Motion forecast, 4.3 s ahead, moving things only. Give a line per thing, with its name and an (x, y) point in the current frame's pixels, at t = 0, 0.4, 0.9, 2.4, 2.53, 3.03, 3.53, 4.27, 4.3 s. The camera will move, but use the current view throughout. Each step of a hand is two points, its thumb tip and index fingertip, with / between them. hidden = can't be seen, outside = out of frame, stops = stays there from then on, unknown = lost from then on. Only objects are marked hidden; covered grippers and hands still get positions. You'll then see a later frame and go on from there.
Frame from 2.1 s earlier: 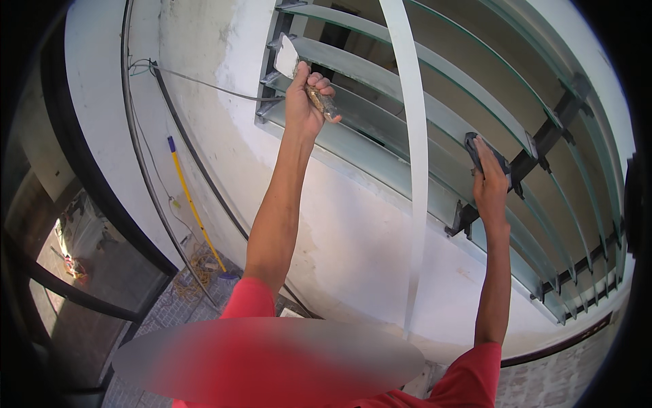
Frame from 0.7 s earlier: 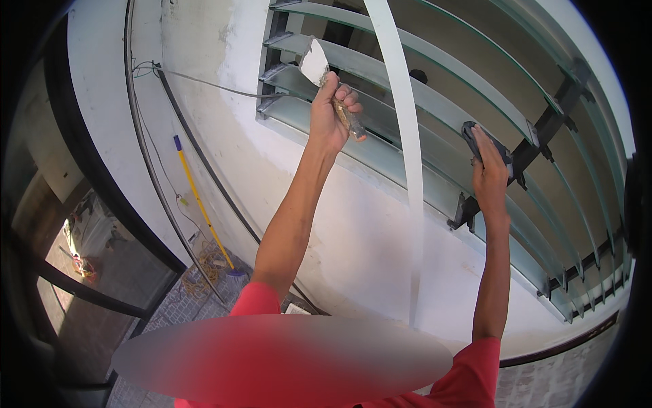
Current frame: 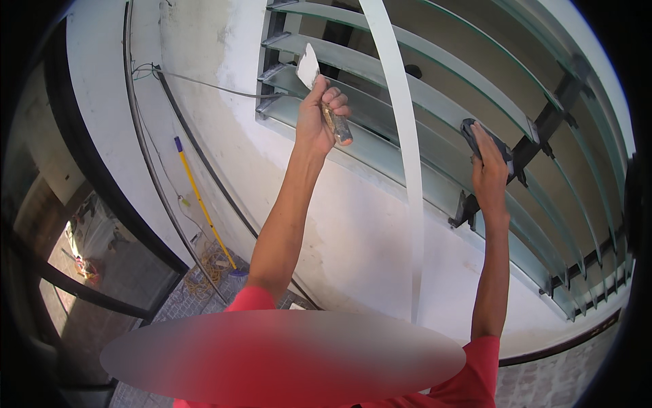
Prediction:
paint-stained metal scraper: (322, 94) (324, 86) (336, 95) (373, 113) (353, 103) (336, 188) (277, 259) (329, 308) (329, 309)
dark gray sandpaper sheet: (487, 147) (487, 147) (483, 140) (485, 147) (484, 142) (483, 145) (466, 279) (326, 331) (325, 332)
left hand: (322, 77)/(329, 85) (315, 68)/(321, 79) (342, 87)/(348, 98) (368, 98)/(373, 110) (359, 92)/(365, 103) (343, 192)/(342, 195) (278, 256)/(280, 262) (334, 311)/(338, 305) (332, 313)/(335, 304)
right hand: (480, 156)/(475, 127) (480, 157)/(474, 127) (477, 155)/(472, 125) (478, 155)/(475, 127) (476, 154)/(472, 126) (473, 156)/(471, 129) (475, 276)/(477, 259) (313, 338)/(316, 329) (313, 338)/(316, 328)

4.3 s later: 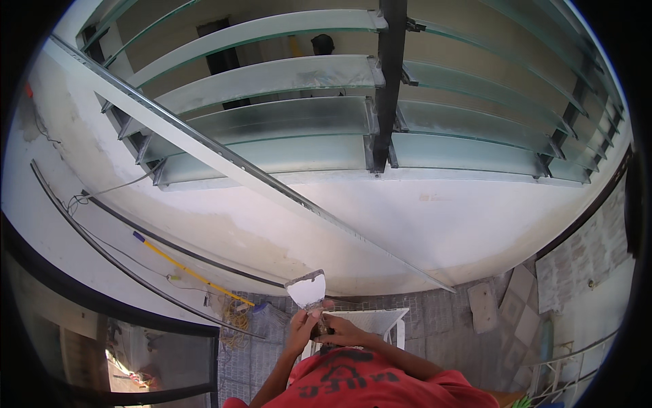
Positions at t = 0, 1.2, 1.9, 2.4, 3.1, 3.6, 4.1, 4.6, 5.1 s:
paint-stained metal scraper: (315, 307) (326, 299) (376, 303) (358, 301) (397, 296) (394, 292) (394, 293) (394, 298) (407, 300)
dark gray sandpaper sheet: (323, 329) (255, 290) (353, 314) (342, 318) (162, 219) (142, 137) (160, 126) (293, 106) (301, 105)
left hand: (315, 311)/(318, 300) (253, 287)/(257, 286) (362, 297)/(364, 299) (346, 302)/(349, 302) (148, 222)/(152, 210) (121, 143)/(125, 123) (139, 132)/(146, 107) (258, 86)/(276, 70) (264, 80)/(285, 69)
right hand: (315, 340)/(317, 329) (333, 320)/(336, 312) (370, 325)/(385, 319) (360, 325)/(371, 313) (384, 316)/(392, 313) (382, 312)/(388, 310) (382, 314)/(389, 313) (381, 318)/(387, 315) (390, 319)/(397, 322)

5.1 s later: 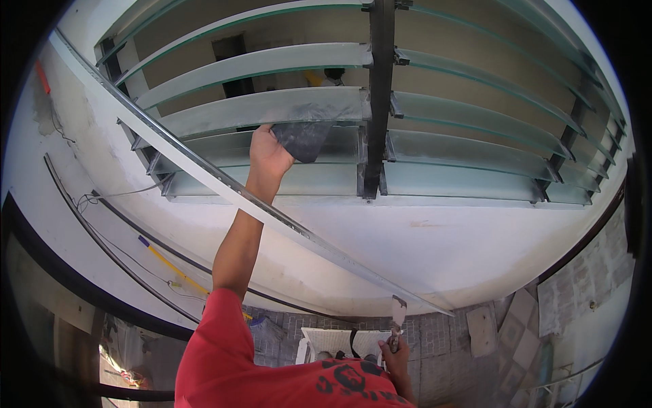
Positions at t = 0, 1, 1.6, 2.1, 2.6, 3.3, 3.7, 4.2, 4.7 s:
paint-stained metal scraper: (397, 325) (385, 320) (382, 317) (388, 323) (394, 328) (402, 326) (399, 324) (404, 328) (406, 327)
dark gray sandpaper sheet: (302, 136) (184, 146) (172, 152) (154, 145) (160, 118) (158, 121) (157, 127) (158, 128) (165, 116)
left hand: (268, 110)/(287, 101) (185, 144)/(178, 139) (177, 147)/(164, 140) (156, 128)/(155, 127) (162, 119)/(155, 120) (167, 121)/(163, 122) (149, 120)/(155, 122) (150, 139)/(147, 134) (166, 123)/(165, 111)
right hand: (380, 343)/(386, 346) (372, 341)/(377, 331) (371, 340)/(377, 336) (374, 342)/(382, 342) (379, 344)/(385, 347) (388, 344)/(393, 339) (386, 342)/(391, 334) (389, 345)/(395, 347) (392, 342)/(398, 343)

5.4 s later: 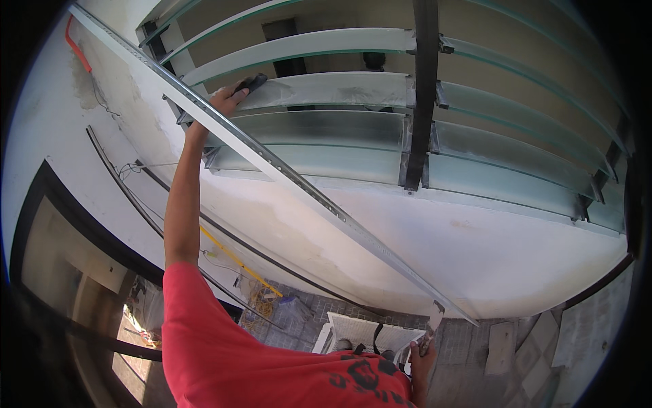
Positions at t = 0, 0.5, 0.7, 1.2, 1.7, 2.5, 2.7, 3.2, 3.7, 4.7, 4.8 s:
paint-stained metal scraper: (431, 329) (439, 362) (439, 364) (434, 378) (427, 377) (448, 361) (454, 354) (441, 379) (442, 381) (454, 376) (455, 381)
dark gray sandpaper sheet: (251, 84) (306, 83) (330, 79) (392, 87) (362, 99) (184, 169) (180, 158) (235, 116) (185, 191) (337, 108) (369, 113)
left hand: (249, 92)/(246, 87) (299, 91)/(307, 74) (320, 89)/(331, 71) (376, 96)/(395, 83) (345, 104)/(371, 95) (171, 160)/(176, 156) (170, 147)/(174, 143) (243, 135)/(246, 109) (170, 188)/(168, 184) (316, 103)/(319, 84) (338, 99)/(344, 82)
right hand: (413, 345)/(418, 342) (426, 370)/(426, 373) (426, 371)/(425, 375) (422, 383)/(419, 390) (416, 381)/(413, 389) (441, 365)/(439, 373) (445, 360)/(444, 369) (433, 381)/(430, 390) (432, 383)/(428, 391) (444, 381)/(441, 389) (445, 383)/(442, 391)

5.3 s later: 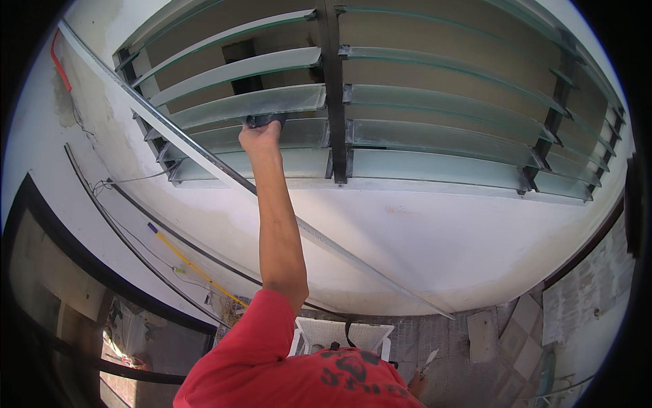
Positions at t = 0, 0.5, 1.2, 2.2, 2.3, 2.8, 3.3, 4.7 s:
paint-stained metal scraper: (427, 364) (424, 372) (421, 366) (303, 290) (297, 293) (312, 271) (300, 316) (336, 311)
dark gray sandpaper sheet: (264, 120) (261, 125) (361, 279) (298, 327) (298, 329) (298, 299) (301, 319) (162, 128)
left hand: (255, 118)/(258, 103) (255, 118)/(264, 108) (359, 282)/(355, 276) (294, 325)/(296, 323) (295, 327)/(296, 324) (285, 304)/(286, 297) (295, 320)/(294, 311) (160, 138)/(159, 125)
right hand: (416, 370)/(413, 380) (414, 378)/(409, 388) (412, 372)/(410, 382) (313, 313)/(300, 298) (311, 316)/(297, 304) (308, 297)/(316, 291) (305, 329)/(307, 319) (324, 321)/(331, 320)

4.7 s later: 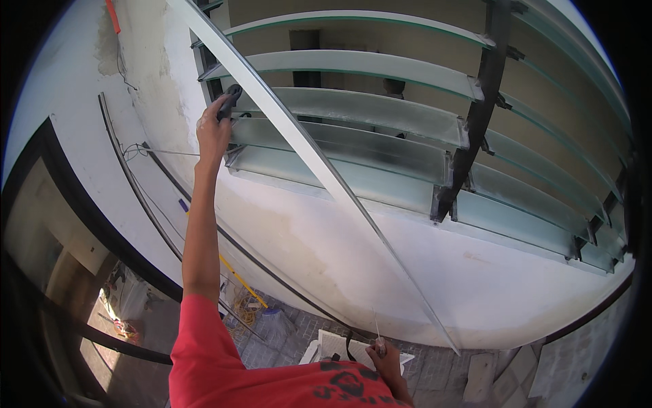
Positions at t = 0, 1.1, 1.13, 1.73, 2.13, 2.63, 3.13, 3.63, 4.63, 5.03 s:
paint-stained metal scraper: (380, 341) (391, 347) (392, 348) (396, 348) (409, 347) (409, 357) (409, 361) (411, 360) (423, 363) (426, 365)
dark gray sandpaper sheet: (229, 102) (225, 112) (224, 113) (233, 116) (226, 117) (320, 115) (308, 112) (180, 155) (393, 125) (372, 58)
left hand: (223, 114)/(226, 98) (223, 120)/(224, 109) (220, 121)/(220, 110) (245, 123)/(249, 106) (227, 122)/(230, 107) (310, 128)/(330, 110) (300, 121)/(319, 106) (188, 145)/(177, 135) (386, 131)/(402, 114) (383, 59)/(382, 38)
right hand: (367, 350)/(372, 348) (376, 360)/(382, 359) (376, 362)/(382, 360) (382, 361)/(387, 362) (393, 361)/(398, 362) (397, 365)/(403, 365) (397, 369)/(402, 372) (399, 369)/(403, 372) (413, 371)/(417, 372) (415, 373)/(418, 374)

